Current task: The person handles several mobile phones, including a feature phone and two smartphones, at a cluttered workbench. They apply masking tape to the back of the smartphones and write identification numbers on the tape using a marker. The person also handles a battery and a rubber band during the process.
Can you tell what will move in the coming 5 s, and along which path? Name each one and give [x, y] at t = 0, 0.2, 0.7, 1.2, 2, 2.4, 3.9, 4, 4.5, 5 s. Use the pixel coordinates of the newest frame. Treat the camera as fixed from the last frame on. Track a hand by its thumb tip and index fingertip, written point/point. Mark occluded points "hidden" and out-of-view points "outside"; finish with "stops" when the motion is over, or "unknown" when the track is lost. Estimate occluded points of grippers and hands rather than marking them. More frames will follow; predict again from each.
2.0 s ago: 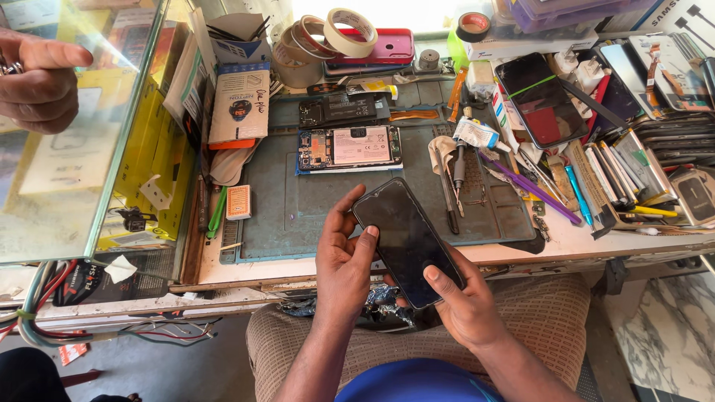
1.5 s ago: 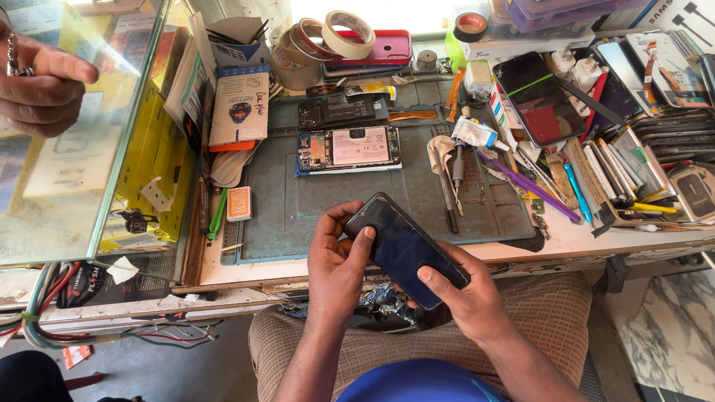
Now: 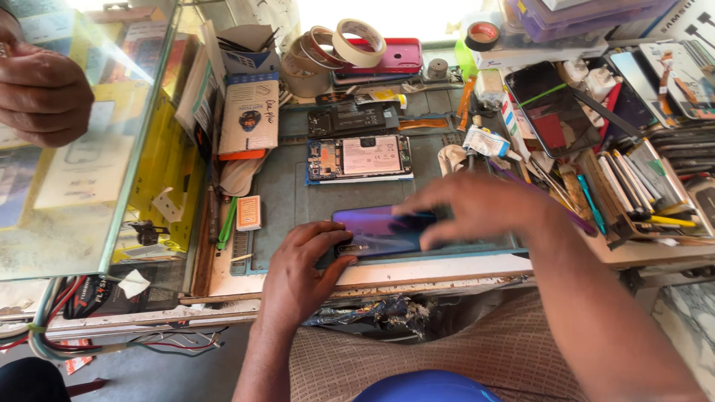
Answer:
cream masking tape roll: [359, 42] [359, 42] [368, 57] [360, 306] [368, 319] [370, 319] [306, 289] [315, 244] [409, 18] [380, 50]
strip of masking tape: hidden hidden hidden hidden hidden [441, 339] outside [544, 393] [644, 301] [525, 226]
left hand: [352, 258]/[346, 235] [355, 259]/[345, 234] [342, 234]/[323, 204] [385, 360]/[365, 333] [402, 362]/[382, 343] [398, 366]/[379, 346] [303, 293]/[300, 305] [315, 270]/[314, 255] [410, 49]/[415, 40] [485, 291]/[455, 211]
right hand: [424, 243]/[401, 210] [396, 92]/[390, 85] [400, 77]/[407, 72] [391, 332]/[395, 278] [409, 324]/[410, 308] [421, 351]/[426, 336] outside/[520, 399] [530, 354]/[531, 352] [572, 306]/[576, 308] [460, 244]/[498, 249]

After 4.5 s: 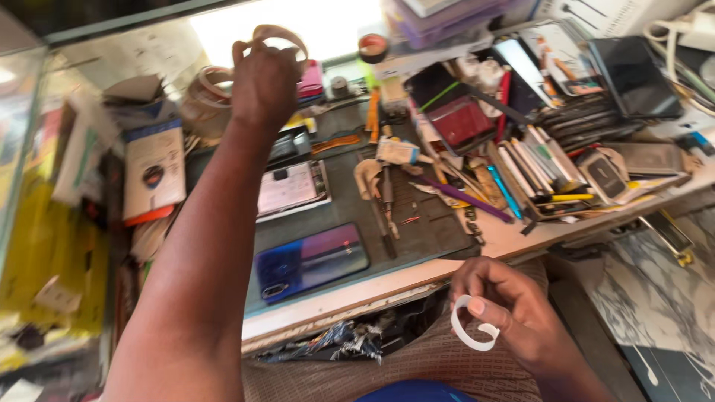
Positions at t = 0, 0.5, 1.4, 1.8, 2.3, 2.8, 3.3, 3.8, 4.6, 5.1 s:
cream masking tape roll: [279, 47] [248, 86] stops
strip of masking tape: [467, 327] [352, 276] [255, 286] [261, 282] [280, 276] [265, 286] stops
left hand: [290, 76]/[294, 67] [376, 321]/[333, 247] [281, 272]/[279, 269] [282, 273]/[280, 271] [291, 282]/[286, 264] [324, 304]/[289, 256] [316, 300]/[282, 262] [303, 305]/[267, 271] [115, 282]/[115, 291] [118, 295]/[124, 297]
right hand: [474, 305]/[480, 306] [366, 267]/[403, 262] [311, 252]/[349, 240] [316, 253]/[350, 238] [347, 242]/[367, 221] [392, 199]/[418, 166] [355, 224]/[366, 156] [341, 301]/[326, 251] [334, 294]/[332, 251] [333, 288]/[334, 257]

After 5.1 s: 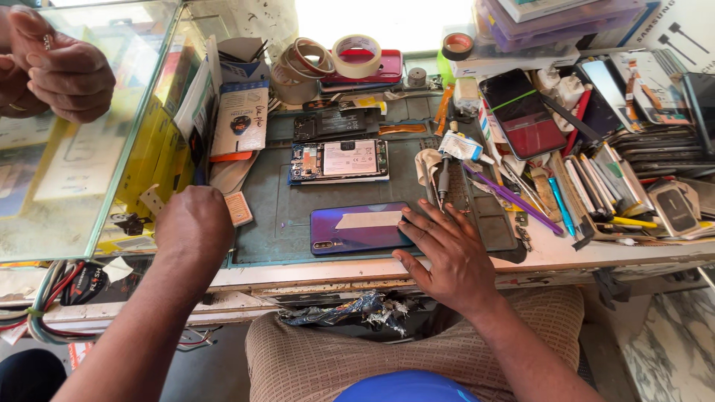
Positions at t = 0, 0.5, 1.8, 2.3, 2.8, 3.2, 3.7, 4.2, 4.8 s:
blue-purple smartphone: [363, 229] [367, 225] [406, 208] [387, 217] [387, 217] [387, 217] [387, 211] stops
strip of masking tape: [370, 220] [362, 218] [412, 200] [399, 204] stops
grey marker with blue tip: hidden [232, 244] [454, 252] [389, 257] [385, 258] [442, 240] [437, 218] [426, 222] [420, 222]
blue marker cap: hidden [242, 219] [451, 237] [388, 247] [380, 246] [354, 237] [324, 227] [296, 217] [297, 216]
left hand: [212, 212]/[214, 215] [216, 276]/[198, 230] [410, 231]/[400, 192] [400, 249]/[414, 237] [380, 246]/[398, 240] [361, 235]/[338, 200] [377, 246]/[347, 203] stops
right hand: [397, 253]/[403, 226] [353, 262]/[356, 208] [450, 262]/[435, 245] [396, 261]/[390, 253] [396, 263]/[390, 249] [447, 235]/[441, 227] [404, 214]/[414, 205] [390, 217]/[396, 208] [387, 218]/[392, 210]

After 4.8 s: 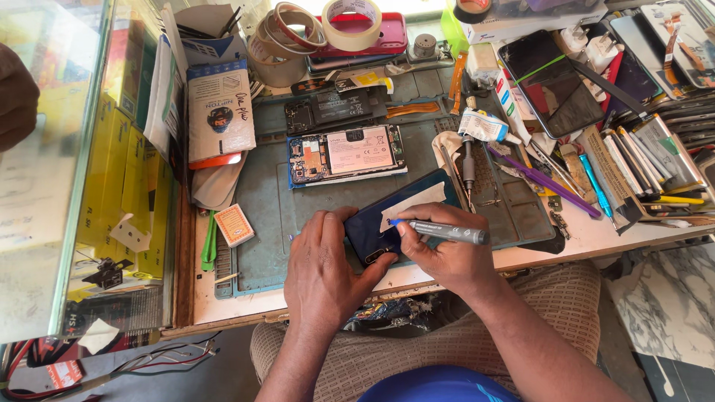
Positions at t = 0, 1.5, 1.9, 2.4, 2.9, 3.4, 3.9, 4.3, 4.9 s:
grey marker with blue tip: [439, 230] [448, 228] [448, 229] [447, 229] [446, 228] [447, 229] [450, 227] stops
right hand: [400, 228]/[404, 217] [409, 225]/[411, 216] [409, 226]/[411, 215] [408, 226]/[410, 214] [408, 225]/[410, 213] [407, 226]/[411, 215] [411, 224]/[413, 215] [417, 221]/[420, 213] [416, 223]/[419, 210]

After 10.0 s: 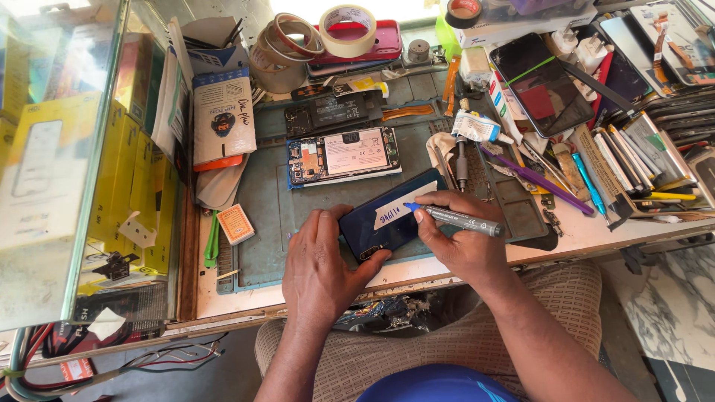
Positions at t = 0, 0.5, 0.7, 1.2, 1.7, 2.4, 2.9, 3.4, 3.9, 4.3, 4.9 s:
grey marker with blue tip: [455, 219] [452, 220] [450, 219] [453, 221] [456, 219] [460, 216] [460, 218] [456, 216] [459, 213] [485, 212] [459, 231]
right hand: [418, 213]/[419, 202] [415, 218]/[417, 205] [414, 217]/[417, 206] [416, 219]/[417, 208] [419, 217]/[421, 207] [422, 209]/[424, 203] [422, 212]/[424, 203] [421, 211]/[422, 203] [423, 210]/[426, 203] [441, 207]/[445, 195] [429, 231]/[430, 213]

